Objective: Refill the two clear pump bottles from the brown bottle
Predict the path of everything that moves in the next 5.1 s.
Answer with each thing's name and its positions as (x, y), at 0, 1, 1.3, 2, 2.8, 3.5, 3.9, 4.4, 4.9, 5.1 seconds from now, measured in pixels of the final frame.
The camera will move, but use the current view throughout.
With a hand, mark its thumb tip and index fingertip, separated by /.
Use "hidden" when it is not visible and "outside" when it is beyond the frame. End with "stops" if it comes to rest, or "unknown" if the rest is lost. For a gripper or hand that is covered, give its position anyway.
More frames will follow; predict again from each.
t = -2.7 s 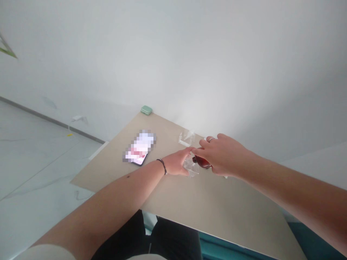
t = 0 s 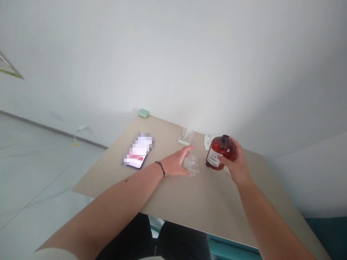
brown bottle with white label: (221, 153) (202, 138) stops
clear square bottle: (191, 164) (191, 166) (190, 165) (189, 165) (190, 165) (194, 169) (194, 173) (193, 171) (195, 177) (196, 179)
long crumpled white tissue: (227, 170) (227, 170) (227, 170) (230, 157) (226, 158) (209, 159) (205, 163) (206, 160) (209, 164) (209, 165)
left hand: (190, 176)/(193, 147) (189, 175)/(193, 149) (188, 175)/(191, 149) (187, 175)/(190, 149) (188, 175)/(190, 149) (193, 180)/(194, 149) (193, 184)/(197, 151) (197, 176)/(193, 144) stops
right hand: (218, 154)/(227, 137) (210, 140)/(224, 130) (217, 155)/(214, 155) (223, 158)/(222, 155) (222, 161)/(220, 157) (206, 160)/(200, 160) (204, 166)/(198, 168) (204, 167)/(198, 165) (208, 170)/(203, 168) (211, 170)/(204, 169)

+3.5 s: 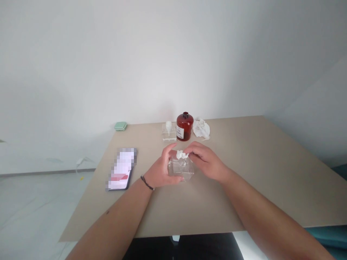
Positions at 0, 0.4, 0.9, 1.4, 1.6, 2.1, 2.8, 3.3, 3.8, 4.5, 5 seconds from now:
clear square bottle: (182, 167) (182, 172) (178, 171) (178, 180) (177, 183) (177, 170) (176, 159) (178, 162) (178, 162) (178, 163) (175, 158)
long crumpled white tissue: (182, 155) (176, 161) (177, 156) (179, 159) (180, 160) (183, 146) (211, 136) (213, 143) stops
white pump head with tube: hidden hidden hidden hidden hidden hidden hidden (205, 132) (206, 134) (213, 127) (213, 129)
left hand: (183, 180)/(175, 144) (185, 183)/(179, 145) (182, 176)/(171, 140) (174, 182)/(177, 142) (170, 185)/(179, 143) (177, 177)/(172, 140) (179, 169)/(170, 140) (181, 172)/(173, 141) (182, 172)/(174, 142) (181, 173)/(173, 141) (180, 169)/(168, 138)
right hand: (190, 153)/(183, 155) (187, 161)/(182, 166) (188, 162)/(180, 162) (191, 165)/(182, 167) (193, 164)/(183, 167) (203, 146)/(192, 147) (216, 138)/(215, 136) (204, 136)/(206, 131) (205, 136)/(209, 135) (214, 129)/(214, 127) (213, 135)/(215, 131)

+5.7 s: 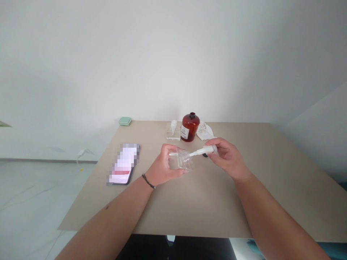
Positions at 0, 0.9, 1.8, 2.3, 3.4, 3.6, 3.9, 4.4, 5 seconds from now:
white pump head with tube: (207, 150) (189, 155) (184, 156) stops
left hand: (186, 172)/(176, 150) (188, 170)/(182, 148) (182, 169)/(189, 149) (182, 169)/(189, 149) (184, 170)/(187, 146) (184, 169)/(186, 146) (184, 169)/(190, 148) (184, 169)/(188, 144) (183, 168)/(188, 145)
right hand: (206, 152)/(205, 146) (188, 157)/(188, 149) (183, 157)/(181, 150) (182, 158)/(182, 149) (183, 158)/(183, 150) stops

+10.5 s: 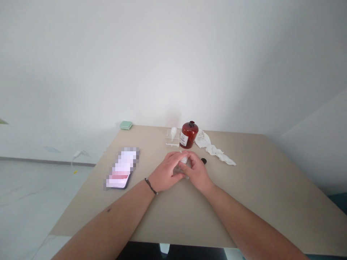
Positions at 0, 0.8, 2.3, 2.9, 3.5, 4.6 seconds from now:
clear square bottle: (181, 168) (181, 169) (177, 159) (178, 161) (179, 163) (180, 164)
long crumpled white tissue: (221, 155) (221, 155) (185, 157) (189, 157) (189, 157) (188, 150)
white pump head with tube: (184, 160) (184, 161) (181, 151) (183, 150) (182, 150) (180, 154)
left hand: (183, 174)/(189, 153) (185, 176)/(187, 153) (183, 168)/(171, 149) (178, 161)/(174, 145) (172, 150)/(179, 152) (186, 168)/(178, 151)
right hand: (180, 162)/(181, 158) (182, 162)/(182, 157) (191, 161)/(184, 154) (190, 162)/(185, 150) (190, 163)/(184, 149) (192, 156)/(183, 146)

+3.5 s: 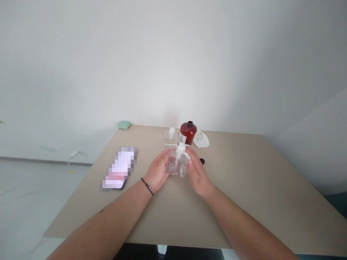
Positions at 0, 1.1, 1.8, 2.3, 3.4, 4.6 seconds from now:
clear square bottle: (177, 163) (178, 164) (183, 164) (173, 153) (176, 155) (169, 154)
long crumpled white tissue: (187, 157) (186, 150) (189, 149) (180, 154) (184, 149) (177, 160)
white pump head with tube: (181, 150) (179, 154) (184, 154) (172, 144) (174, 147) (163, 146)
left hand: (170, 150)/(177, 152) (184, 168)/(176, 151) (185, 167)/(181, 148) (180, 157)/(166, 143) (182, 165)/(170, 148) (175, 158)/(161, 146)
right hand: (188, 163)/(183, 149) (190, 156)/(182, 146) (195, 149)/(186, 149) (184, 159)/(177, 145) (185, 159)/(181, 146) (188, 157)/(177, 146)

